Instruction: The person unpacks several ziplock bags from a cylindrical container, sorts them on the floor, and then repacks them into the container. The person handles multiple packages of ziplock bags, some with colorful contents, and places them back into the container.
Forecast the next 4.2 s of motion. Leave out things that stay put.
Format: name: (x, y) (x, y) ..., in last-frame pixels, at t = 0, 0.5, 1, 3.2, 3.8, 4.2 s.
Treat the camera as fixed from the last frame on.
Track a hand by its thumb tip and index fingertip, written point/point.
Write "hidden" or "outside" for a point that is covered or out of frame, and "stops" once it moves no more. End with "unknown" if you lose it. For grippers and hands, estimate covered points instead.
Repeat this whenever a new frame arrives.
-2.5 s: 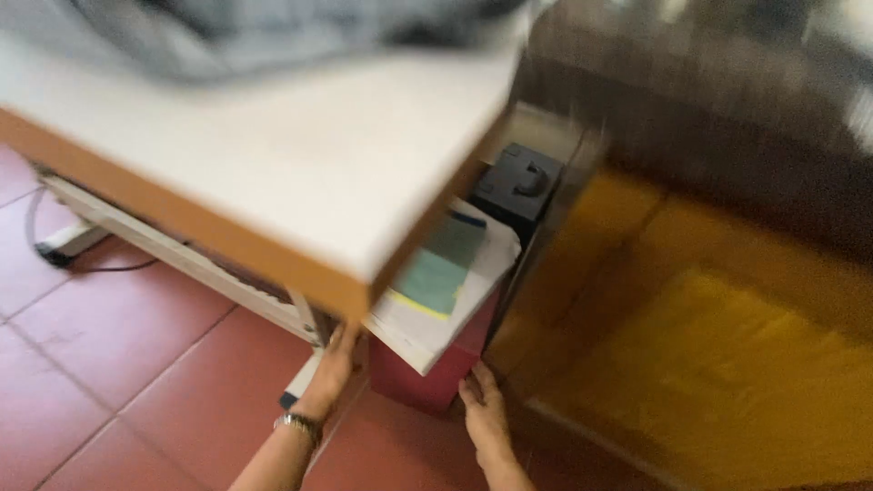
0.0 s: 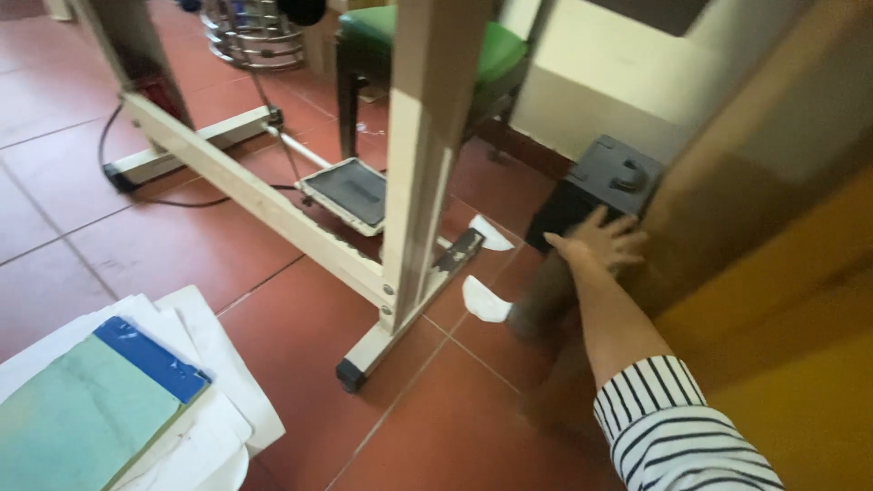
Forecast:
olive metal cylindrical container: (546, 293) (538, 291) (450, 404) hidden hidden outside
right hand: (546, 234)/(607, 210) (533, 259)/(575, 223) (456, 404)/(461, 322) unknown

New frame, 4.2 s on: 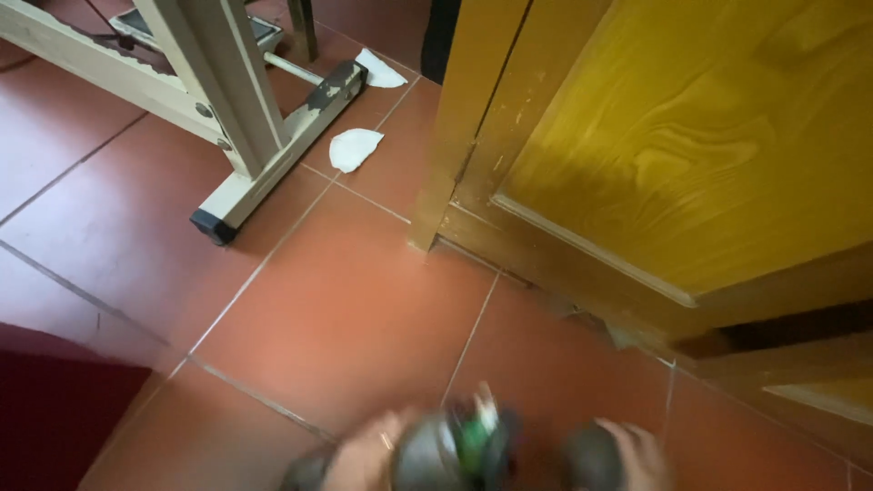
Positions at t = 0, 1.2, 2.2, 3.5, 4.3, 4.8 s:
olive metal cylindrical container: (430, 457) (392, 368) (393, 374) (360, 389) (339, 397) hidden
round olive container lid: (595, 460) (515, 436) stops
left hand: outside/(395, 442) (427, 387)/(356, 330) (396, 383)/(374, 354) (335, 333)/(336, 331) (347, 355)/(346, 341) (311, 287)/(318, 264)
right hand: (606, 461)/(602, 426) (418, 357)/(374, 318) (459, 299)/(439, 295) (396, 355)/(384, 344) (379, 383)/(336, 326) unknown

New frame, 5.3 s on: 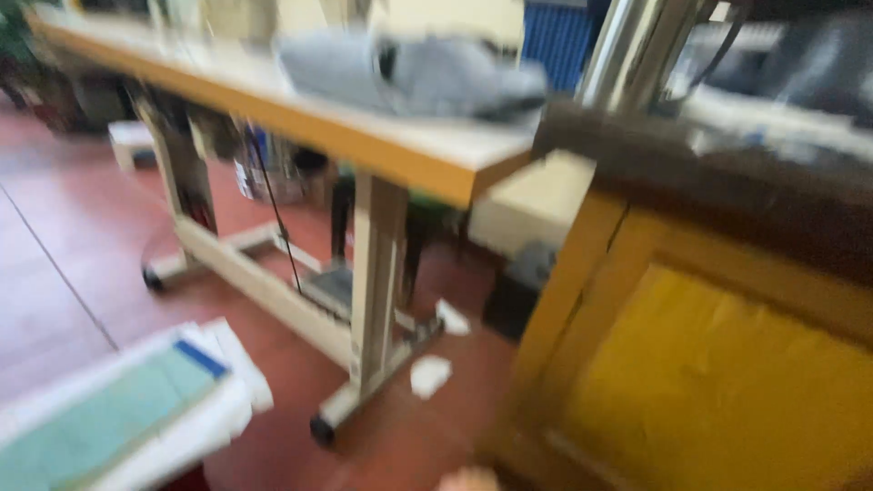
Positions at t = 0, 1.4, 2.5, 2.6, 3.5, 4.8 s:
left hand: (417, 459)/(413, 433) outside outside outside outside outside
right hand: outside/(438, 488) outside outside outside outside outside

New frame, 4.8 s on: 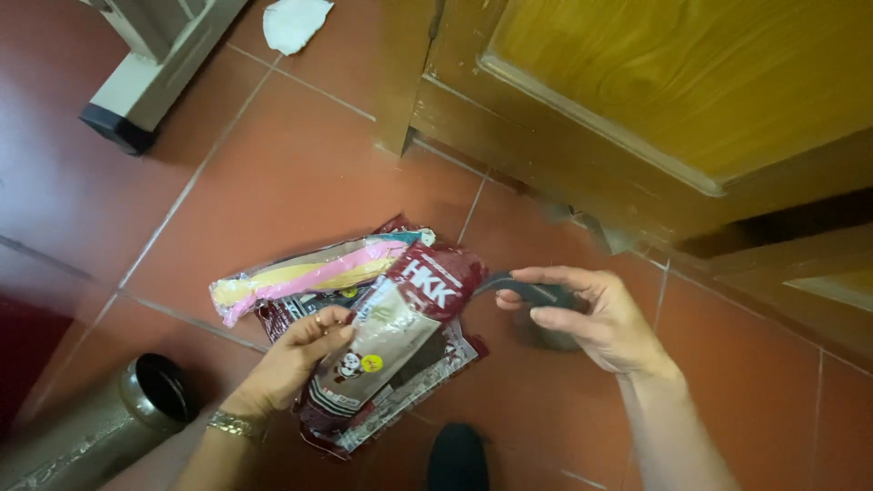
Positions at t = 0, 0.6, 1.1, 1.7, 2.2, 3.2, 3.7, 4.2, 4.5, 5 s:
loose dark grey zipper: (532, 291) (498, 285) (428, 309) (398, 288) (426, 308) (571, 296) (567, 297) (548, 299) (536, 295) (499, 309)
maroon HKK bag of beige zippers: (389, 341) (397, 359) (363, 375) (307, 400) (307, 400) (397, 343) (328, 321) (319, 327) (326, 326) (414, 402)
left hand: (347, 334)/(354, 325) (414, 341)/(403, 289) (423, 325)/(437, 289) (393, 300)/(387, 256) (420, 315)/(416, 273) (396, 349)/(393, 336) (402, 324)/(398, 307) (392, 341)/(386, 320) (341, 340)/(331, 293) (424, 416)/(419, 395)
right hand: (540, 322)/(521, 276) (515, 277)/(489, 290) (497, 281)/(463, 265) (468, 314)/(442, 333) (452, 346)/(423, 318) (596, 284)/(591, 279) (592, 283)/(587, 278) (581, 282)/(577, 276) (575, 275)/(570, 269) (545, 287)/(539, 279)

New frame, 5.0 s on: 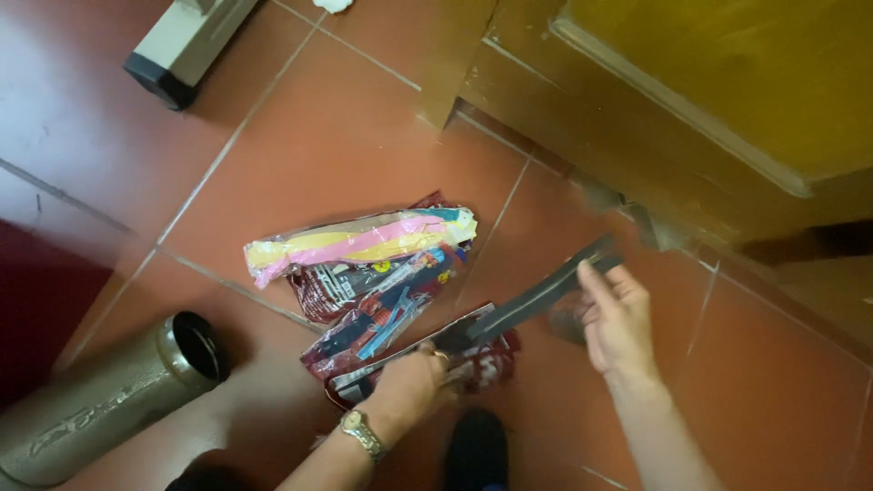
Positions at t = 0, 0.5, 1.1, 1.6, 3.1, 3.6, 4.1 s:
loose dark grey zipper: (546, 292) (427, 385) (441, 401) stops
maroon HKK bag of beige zippers: (443, 382) (411, 407) stops
left hand: (446, 396)/(442, 375) (374, 299)/(374, 296) (369, 299)/(373, 295) (373, 301)/(380, 297) unknown
right hand: (588, 272)/(581, 263) (464, 368)/(458, 383) (482, 282)/(486, 240) (500, 283)/(499, 259) unknown

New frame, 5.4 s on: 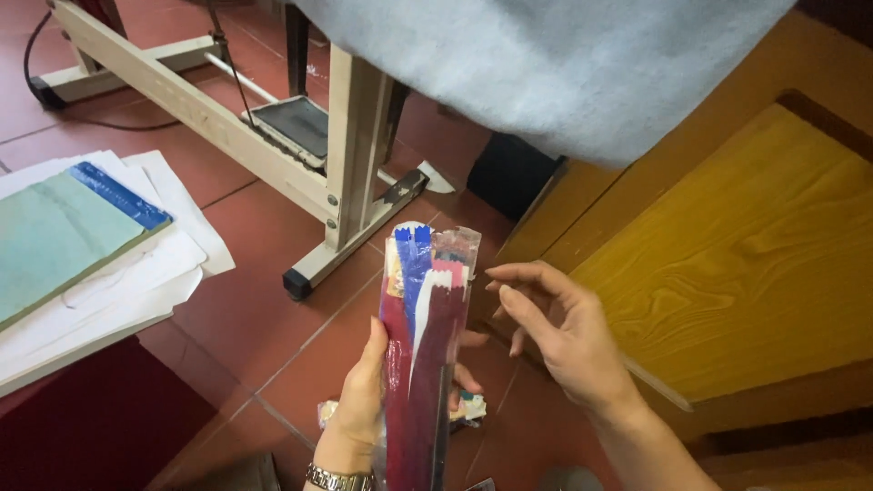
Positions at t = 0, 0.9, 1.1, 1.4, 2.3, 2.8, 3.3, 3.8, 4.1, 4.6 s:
clear bag of blue and red zippers: (423, 348) (433, 448) outside outside outside outside outside hidden hidden hidden
clear bag of pink and yellow zippers: (467, 406) (467, 406) (467, 406) (467, 406) (485, 410) (504, 489) stops
maroon HKK bag of grey zippers: (405, 420) (405, 420) (405, 420) (405, 420) (405, 420) (436, 399) (495, 422) (518, 351) (476, 338) (469, 350)
left hand: (373, 316)/(452, 304) (441, 463)/(442, 433) outside outside/(440, 475) (430, 488)/(419, 464) (426, 429)/(415, 413) (477, 452)/(486, 423) (521, 403)/(501, 329) (474, 376)/(464, 298) (461, 377)/(463, 298)
right hand: (505, 299)/(491, 277) (523, 383)/(518, 383) (511, 416)/(509, 415) (489, 393)/(499, 390) (521, 424)/(522, 436) (504, 398)/(503, 387) (526, 396)/(523, 384) (583, 331)/(585, 289) (559, 358)/(561, 343) (538, 375)/(540, 360)

